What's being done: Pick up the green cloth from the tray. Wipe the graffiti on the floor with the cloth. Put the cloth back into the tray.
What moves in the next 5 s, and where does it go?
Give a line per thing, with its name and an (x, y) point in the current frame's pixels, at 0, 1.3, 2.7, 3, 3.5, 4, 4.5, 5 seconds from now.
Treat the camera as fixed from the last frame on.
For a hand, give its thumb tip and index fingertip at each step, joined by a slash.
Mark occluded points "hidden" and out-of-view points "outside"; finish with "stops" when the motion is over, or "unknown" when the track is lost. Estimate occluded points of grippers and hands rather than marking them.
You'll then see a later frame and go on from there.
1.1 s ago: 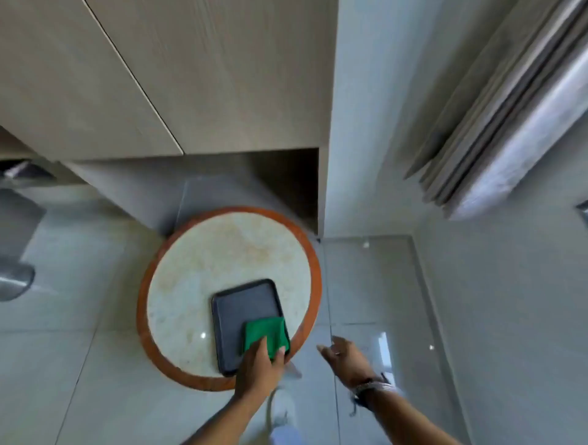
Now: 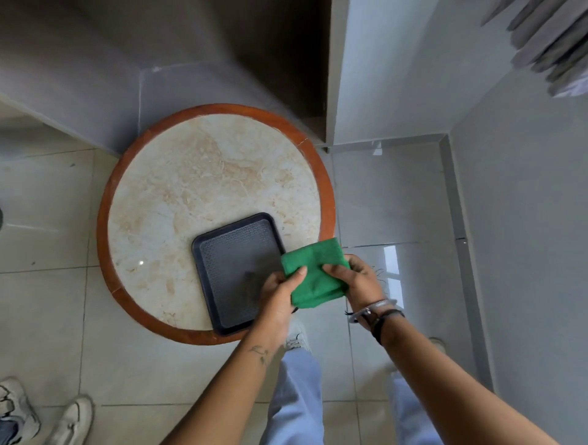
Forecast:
green folded cloth: (315, 273) (369, 297) (352, 280) (391, 265) (372, 300) (384, 267) (387, 303) (303, 265)
left hand: (313, 273)/(311, 273) (337, 298)/(336, 271) (327, 304)/(334, 270) (326, 306)/(331, 271) (322, 304)/(331, 271) (332, 302)/(334, 272) (375, 304)/(354, 301) (285, 269)/(282, 265)
right hand: (329, 272)/(330, 264) (359, 315)/(366, 299) (345, 299)/(351, 282) (364, 271)/(379, 263) (371, 325)/(370, 304) (376, 284)/(383, 273) (394, 308)/(393, 305) (303, 276)/(307, 271)

